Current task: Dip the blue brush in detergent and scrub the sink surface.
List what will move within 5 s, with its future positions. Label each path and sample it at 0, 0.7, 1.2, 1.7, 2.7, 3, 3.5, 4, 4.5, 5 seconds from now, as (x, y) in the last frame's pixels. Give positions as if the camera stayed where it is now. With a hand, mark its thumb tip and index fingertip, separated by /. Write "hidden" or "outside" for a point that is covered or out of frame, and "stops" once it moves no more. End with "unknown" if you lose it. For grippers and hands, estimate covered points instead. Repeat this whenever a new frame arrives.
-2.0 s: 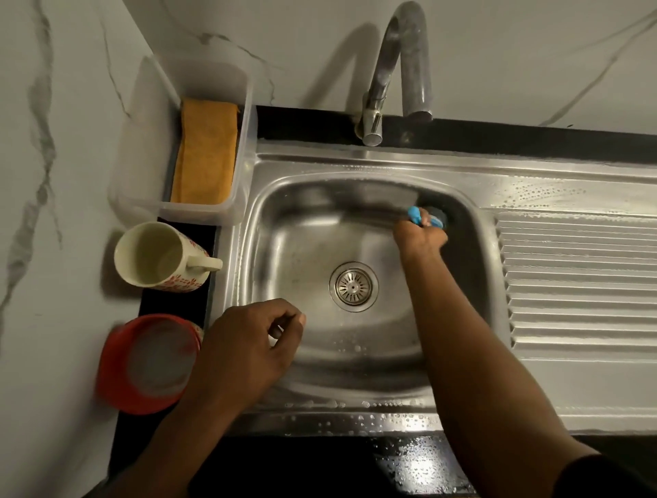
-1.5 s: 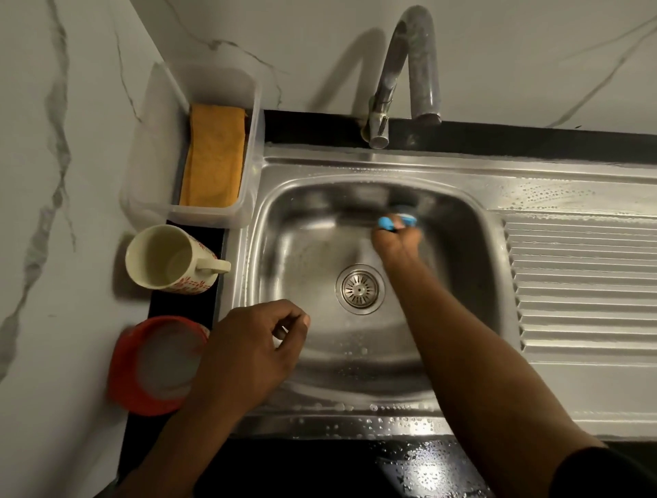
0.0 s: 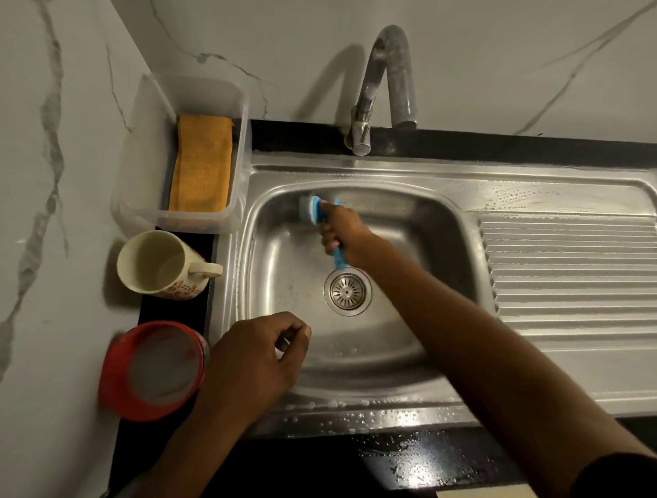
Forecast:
blue scrub brush: (328, 228) (397, 216) (432, 276) (446, 200) (426, 331) (373, 282) (285, 259) (281, 255) (281, 252) (278, 277)
left hand: (309, 326)/(309, 332) (338, 325)/(336, 331) (338, 322)/(335, 330) (329, 333)/(327, 342) (308, 344)/(309, 352) (300, 350)/(302, 359) (304, 342)/(307, 350) (316, 335)/(316, 338) (309, 344)/(311, 350) (295, 338)/(297, 344)
right hand: (323, 205)/(319, 220) (394, 226)/(379, 212) (427, 286)/(422, 277) (430, 231)/(431, 223) (422, 341)/(423, 338) (363, 274)/(366, 288) (282, 247)/(280, 261) (282, 246)/(277, 257) (281, 242)/(277, 252) (277, 277)/(267, 282)

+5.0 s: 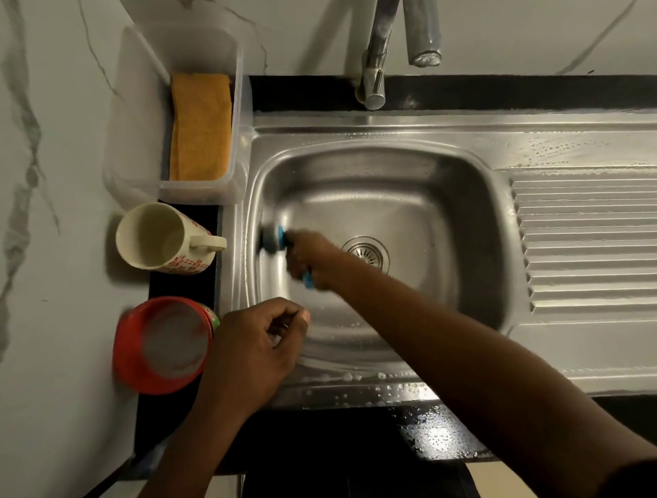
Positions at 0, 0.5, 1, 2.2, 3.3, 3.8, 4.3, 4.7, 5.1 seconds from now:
blue scrub brush: (288, 249) (304, 234) (290, 306) (419, 204) (338, 231) (338, 226) (404, 262) (402, 211) (435, 254)
left hand: (304, 313)/(307, 319) (309, 316)/(312, 323) (304, 317)/(307, 320) (328, 300)/(325, 310) (324, 297)/(323, 306) (321, 293)/(317, 306) (340, 295)/(338, 306) (329, 300)/(329, 308) (338, 305)/(337, 316)
right hand: (288, 248)/(278, 254) (297, 233)/(308, 234) (297, 317)/(297, 300) (415, 211)/(425, 203) (339, 238)/(346, 229) (337, 236)/(342, 226) (406, 266)/(410, 266) (393, 220)/(407, 212) (426, 258)/(433, 257)

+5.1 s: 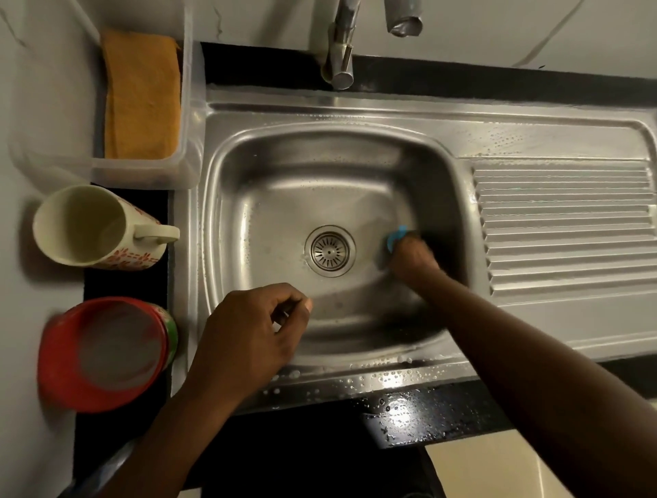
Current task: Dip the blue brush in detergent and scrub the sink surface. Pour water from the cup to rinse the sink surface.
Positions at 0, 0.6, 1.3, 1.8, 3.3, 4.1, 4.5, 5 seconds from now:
blue scrub brush: (400, 242) (408, 272) (358, 316) (321, 332) (350, 287) (259, 436) outside (103, 471)
left hand: (309, 298)/(308, 309) (312, 301)/(312, 312) (310, 293)/(309, 299) (303, 290)/(302, 290) (271, 346)/(271, 362) outside outside outside
right hand: (392, 246)/(398, 245) (397, 279)/(400, 275) (349, 320)/(359, 324) (302, 339)/(303, 349) (344, 289)/(351, 277) (266, 443)/(259, 422) outside/(136, 474) (126, 487)/(140, 467)

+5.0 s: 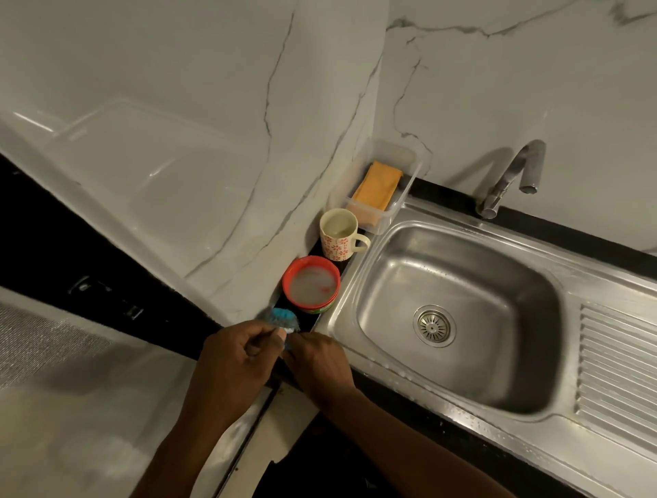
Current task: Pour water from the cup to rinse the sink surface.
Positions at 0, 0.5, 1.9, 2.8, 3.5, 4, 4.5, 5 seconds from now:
cream mug with red pattern: (341, 235) (338, 234) (467, 273) (481, 258) (483, 243) (487, 237) stops
left hand: (281, 330)/(282, 338) (318, 287)/(316, 304) (467, 221)/(475, 217) (451, 231)/(461, 222) (461, 239)/(467, 242) (466, 239)/(475, 241) stops
right hand: (283, 349)/(290, 348) (348, 243)/(349, 257) (500, 262)/(494, 283) (519, 243)/(511, 271) (523, 228)/(512, 257) (530, 223)/(516, 249) (527, 222)/(514, 246) (531, 221)/(515, 243)

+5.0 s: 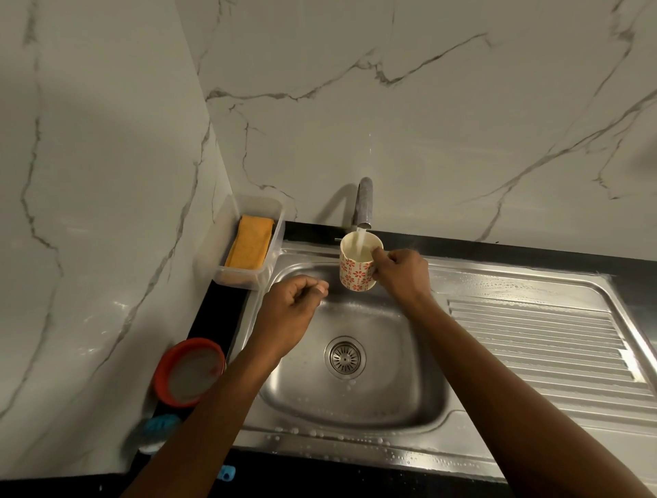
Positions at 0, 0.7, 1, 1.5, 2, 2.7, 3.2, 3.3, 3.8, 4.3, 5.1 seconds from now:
cream mug with red pattern: (360, 261) (359, 262) (359, 279) (320, 362) (263, 389) (268, 390) (298, 386) (282, 394) (310, 403) (330, 437) (366, 442)
left hand: (321, 284)/(329, 284) (316, 288)/(325, 287) (292, 313)/(303, 311) (297, 435)/(265, 397) (280, 421)/(235, 398) (290, 433)/(258, 401) (285, 443)/(258, 404) (278, 441)/(251, 401) (295, 472)/(279, 415) (331, 488)/(304, 428) (360, 489)/(335, 428)
right hand: (378, 248)/(373, 270) (376, 249)/(372, 271) (375, 267)/(372, 290) (329, 345)/(346, 367) (265, 375)/(289, 373) (271, 373)/(299, 377) (299, 367)/(329, 375) (282, 374)/(316, 382) (313, 384)/(349, 397) (324, 416)/(350, 405) (366, 419)/(389, 416)

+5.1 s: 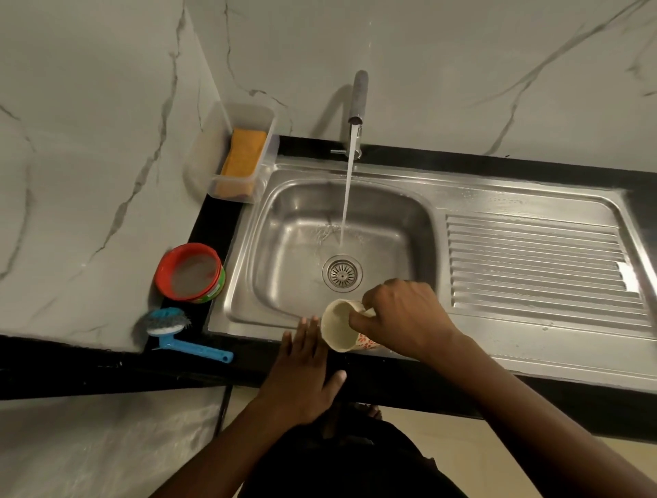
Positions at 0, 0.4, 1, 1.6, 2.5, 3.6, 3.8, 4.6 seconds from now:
cream mug with red pattern: (349, 327) (409, 334) (442, 335) (476, 340) (545, 352) outside outside outside
left hand: (345, 369)/(325, 323) (331, 374)/(314, 327) (400, 376)/(391, 334) (444, 393)/(434, 345) (491, 396)/(495, 353) (530, 371)/(497, 324) (568, 385)/(536, 331) (611, 391)/(583, 337)
right hand: (349, 306)/(373, 308) (414, 315)/(439, 329) (448, 318)/(474, 336) (479, 325)/(513, 343) (550, 337)/(587, 365) outside outside outside

